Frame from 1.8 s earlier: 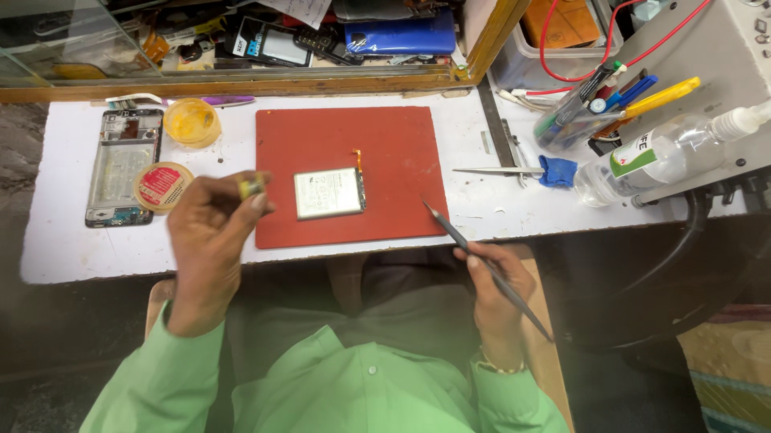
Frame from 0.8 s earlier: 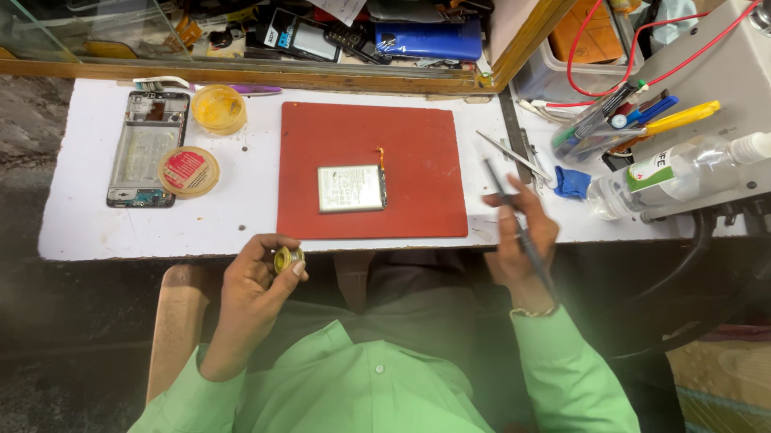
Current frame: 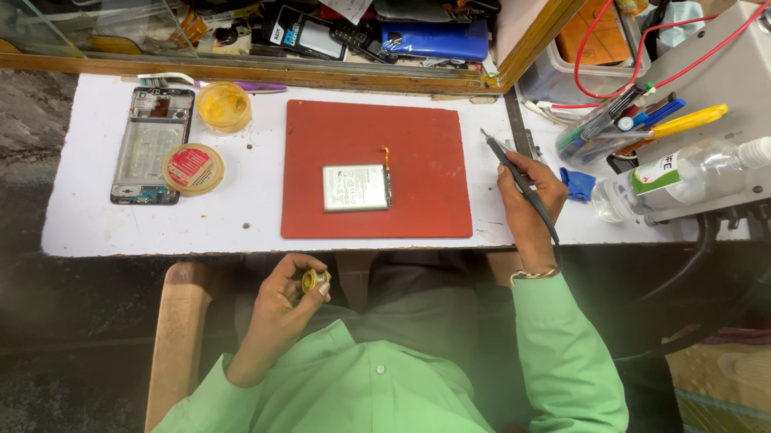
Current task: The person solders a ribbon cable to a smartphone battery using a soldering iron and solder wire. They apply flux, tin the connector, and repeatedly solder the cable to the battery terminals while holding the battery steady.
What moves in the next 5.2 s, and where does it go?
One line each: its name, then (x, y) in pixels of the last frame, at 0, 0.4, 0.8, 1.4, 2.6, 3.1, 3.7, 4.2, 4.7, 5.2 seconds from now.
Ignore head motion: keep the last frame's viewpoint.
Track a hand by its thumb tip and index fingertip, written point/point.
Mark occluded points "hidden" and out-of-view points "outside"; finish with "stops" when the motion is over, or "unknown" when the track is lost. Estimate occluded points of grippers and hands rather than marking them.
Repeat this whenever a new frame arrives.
black soldering iron: (519, 180) (503, 189) (492, 192) (481, 264) outside outside (653, 242) (433, 246) (429, 242) (454, 219)
small yellow solder wire spool: (316, 281) (316, 278) (321, 279) (325, 281) hidden hidden (378, 266) (378, 221) (371, 224) (350, 211)
left hand: (326, 289)/(323, 272) (325, 284)/(323, 269) (332, 286)/(330, 271) (333, 289)/(331, 275) (279, 261)/(276, 239) (279, 264)/(273, 242) (380, 283)/(374, 257) (373, 231)/(364, 216) (384, 240)/(373, 206) (363, 225)/(348, 212)
right hand: (505, 169)/(513, 154) (507, 184)/(496, 178) (489, 186)/(482, 182) (473, 258)/(468, 244) outside outside (695, 367)/(674, 341) (389, 254)/(410, 241) (398, 253)/(414, 247) (431, 231)/(450, 226)

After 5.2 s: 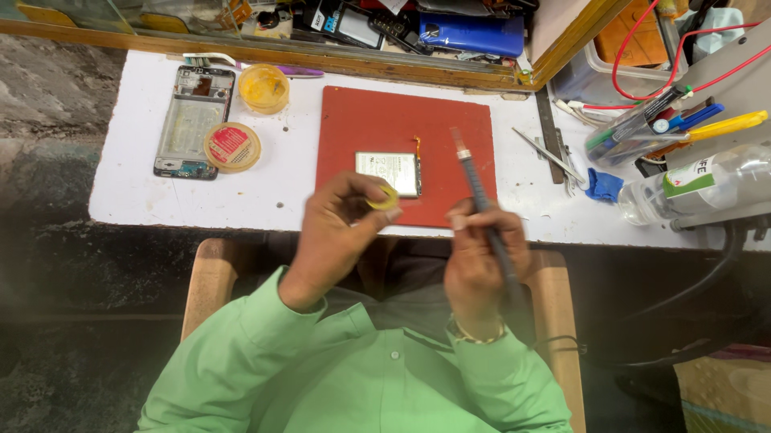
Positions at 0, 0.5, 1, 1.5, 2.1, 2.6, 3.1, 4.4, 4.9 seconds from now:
black soldering iron: (484, 210) (491, 228) (482, 237) (480, 240) (480, 240) (479, 241) (478, 240) (499, 212) (506, 214)
small yellow solder wire spool: (382, 197) (377, 190) (385, 196) (385, 197) (384, 197) (385, 198) (384, 198) (301, 144) (301, 144)
left hand: (393, 212)/(379, 198) (389, 204)/(376, 194) (397, 212)/(386, 201) (397, 213)/(387, 202) (396, 213)/(385, 201) (397, 214)/(387, 204) (397, 214)/(386, 202) (400, 208)/(406, 160) (400, 215)/(413, 151)
right hand: (460, 221)/(481, 217) (504, 224)/(485, 207) (495, 233)/(474, 218) (493, 233)/(471, 220) (493, 235)/(471, 221) (492, 235)/(470, 221) (489, 236)/(468, 222) (489, 206)/(484, 196) (509, 213)/(503, 201)

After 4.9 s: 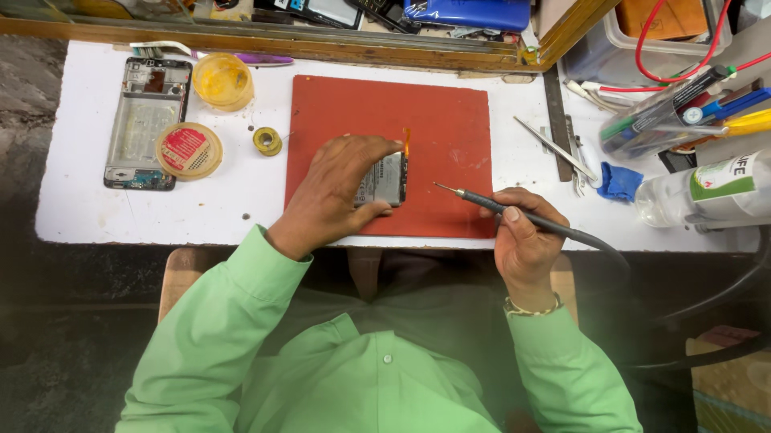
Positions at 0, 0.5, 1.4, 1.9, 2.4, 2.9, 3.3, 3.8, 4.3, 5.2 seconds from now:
black soldering iron: (506, 212) (502, 214) (491, 218) (487, 222) (502, 201) (501, 201) (507, 209) (488, 232) stops
silver phone battery with orange ribbon cable: (377, 180) (377, 181) (372, 188) (374, 189) (351, 164) (354, 166) (383, 193) stops
left hand: (386, 215)/(397, 145) (386, 215)/(394, 146) (408, 141)/(397, 136) (407, 143)/(399, 137) (368, 96)/(364, 78) (372, 103)/(370, 82) (419, 154)/(419, 144) (421, 155)/(418, 148) (422, 155)/(419, 149) (413, 158)/(409, 141)
right hand: (509, 210)/(502, 197) (502, 211)/(496, 199) (468, 208)/(466, 193) (462, 210)/(462, 193) (500, 199)/(497, 182) (500, 201)/(497, 183) (500, 205)/(497, 191) (467, 220)/(467, 206) (462, 218)/(462, 205) (461, 217)/(459, 205)

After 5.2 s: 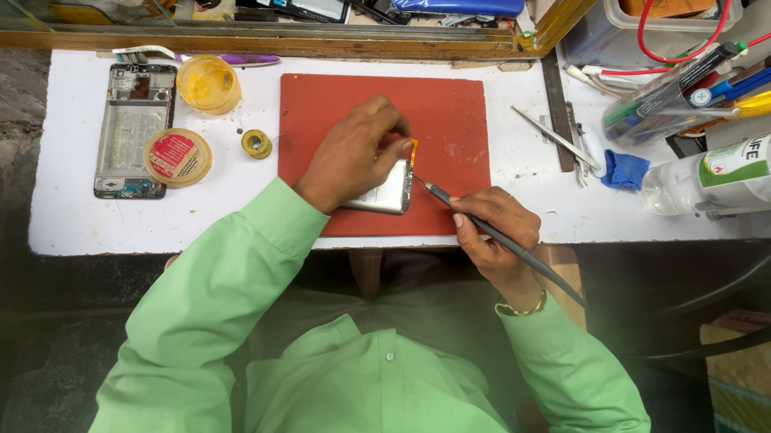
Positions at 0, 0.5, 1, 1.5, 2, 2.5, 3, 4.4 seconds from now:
black soldering iron: (487, 229) (487, 228) (486, 228) (486, 228) (486, 228) (486, 228) (475, 233) (463, 235)
silver phone battery with orange ribbon cable: (382, 192) (382, 185) (383, 188) (382, 188) (382, 187) (382, 187) (382, 188) (386, 212)
left hand: (408, 152)/(403, 135) (391, 217)/(411, 154) (395, 221)/(413, 161) (394, 222)/(410, 161) (394, 221)/(411, 160) (394, 222)/(411, 162) (398, 223)/(404, 156) (419, 229)/(382, 171)
right hand: (460, 212)/(457, 199) (459, 212)/(458, 200) (459, 212)/(458, 199) (459, 212)/(458, 199) (460, 210)/(458, 198) (459, 211)/(459, 198) (452, 216)/(454, 201) (442, 219)/(444, 205)

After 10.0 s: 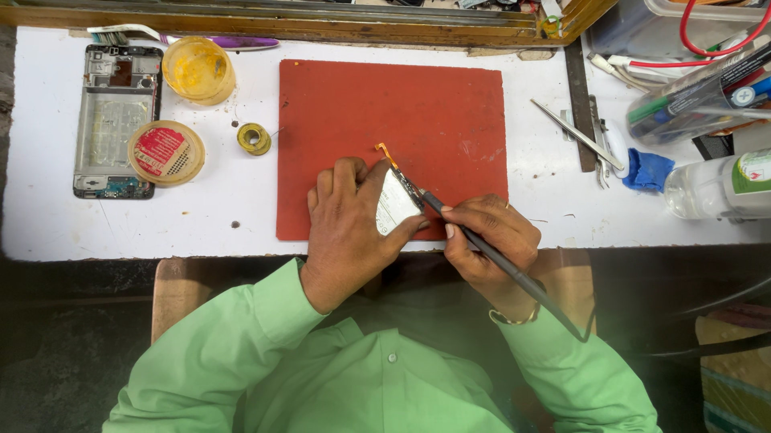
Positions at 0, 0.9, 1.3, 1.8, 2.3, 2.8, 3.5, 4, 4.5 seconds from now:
black soldering iron: (477, 242) (499, 219) (495, 228) stops
silver phone battery with orange ribbon cable: (392, 206) (369, 194) (372, 197) (373, 197) (373, 197) (375, 198) (374, 199) (374, 199) hidden
left hand: (422, 225)/(385, 166) (395, 152)/(386, 134) (398, 152)/(396, 139) (400, 149)/(398, 139) (400, 147)/(395, 140) (403, 154)/(397, 144) (400, 149)/(395, 135) (399, 149)/(394, 135) unknown
right hand: (450, 220)/(450, 207) (468, 207)/(470, 194) (464, 213)/(467, 202) (462, 217)/(463, 204) (465, 217)/(462, 204) (463, 215)/(460, 203) (461, 215)/(460, 203) (457, 215)/(457, 205) (459, 212)/(461, 198)

